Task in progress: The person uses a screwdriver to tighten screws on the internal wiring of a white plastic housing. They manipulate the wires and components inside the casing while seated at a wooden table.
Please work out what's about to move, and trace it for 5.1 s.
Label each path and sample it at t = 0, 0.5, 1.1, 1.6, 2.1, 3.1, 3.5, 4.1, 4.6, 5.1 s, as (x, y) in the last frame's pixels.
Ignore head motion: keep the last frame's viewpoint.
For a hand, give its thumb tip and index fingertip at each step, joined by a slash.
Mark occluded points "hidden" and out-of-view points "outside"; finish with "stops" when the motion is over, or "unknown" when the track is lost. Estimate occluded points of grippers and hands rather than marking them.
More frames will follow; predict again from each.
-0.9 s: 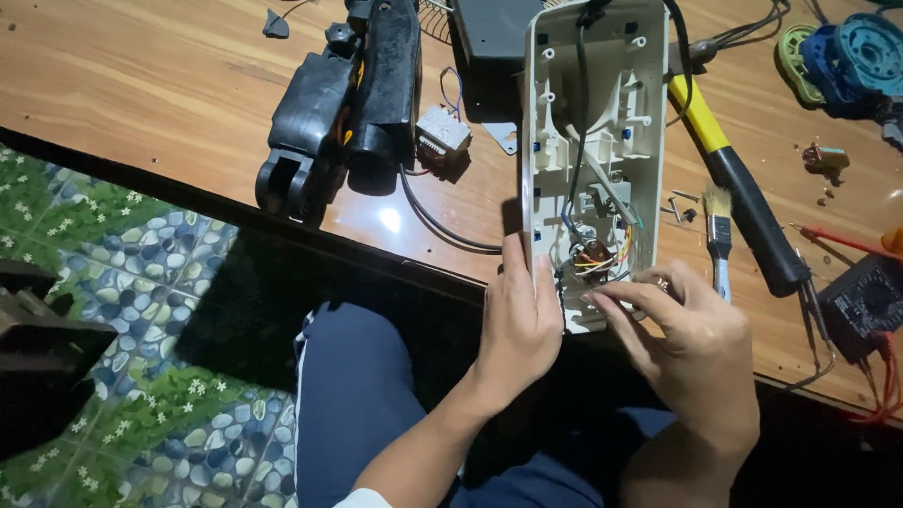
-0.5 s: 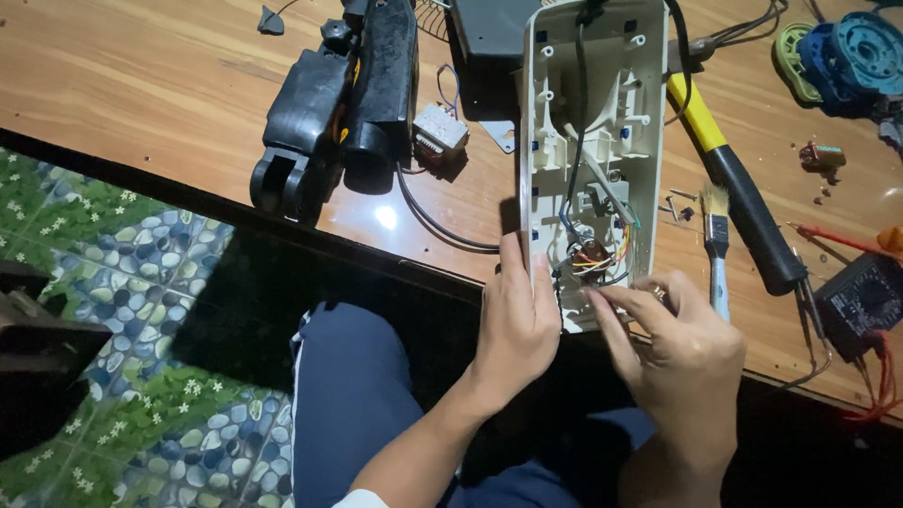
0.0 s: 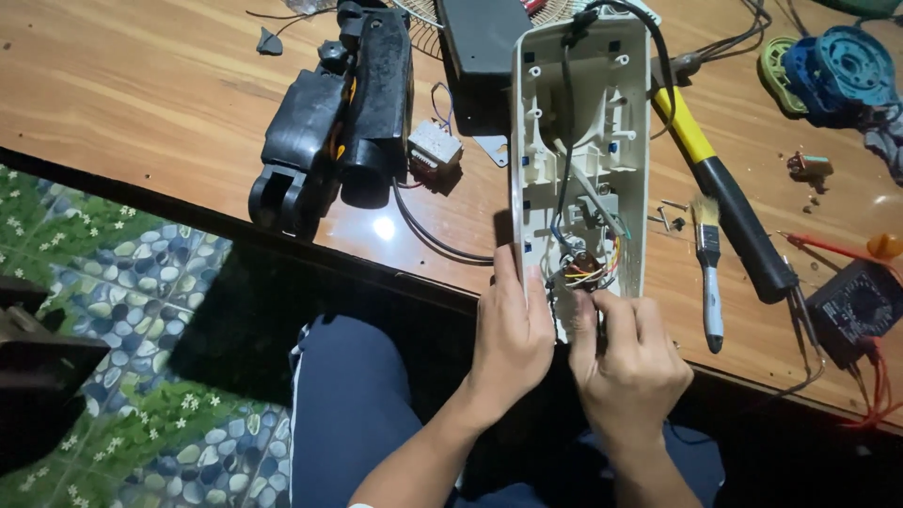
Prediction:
clear-handled screwdriver: hidden hidden hidden hidden hidden (666, 379) (658, 370) (653, 372) stops
left hand: (535, 267)/(536, 251) (535, 267)/(534, 241) (535, 270)/(538, 255) (536, 271)/(538, 252) (536, 268)/(512, 211) (536, 273)/(538, 246) (535, 274)/(537, 249) stops
right hand: (583, 293)/(594, 299) (578, 299)/(596, 305) (572, 302)/(598, 325) (565, 308)/(598, 322) (587, 345)/(608, 306) (688, 420)/(700, 405) (673, 406)/(691, 394) (686, 416)/(696, 403) (687, 426)/(691, 407) (680, 434)/(671, 412)

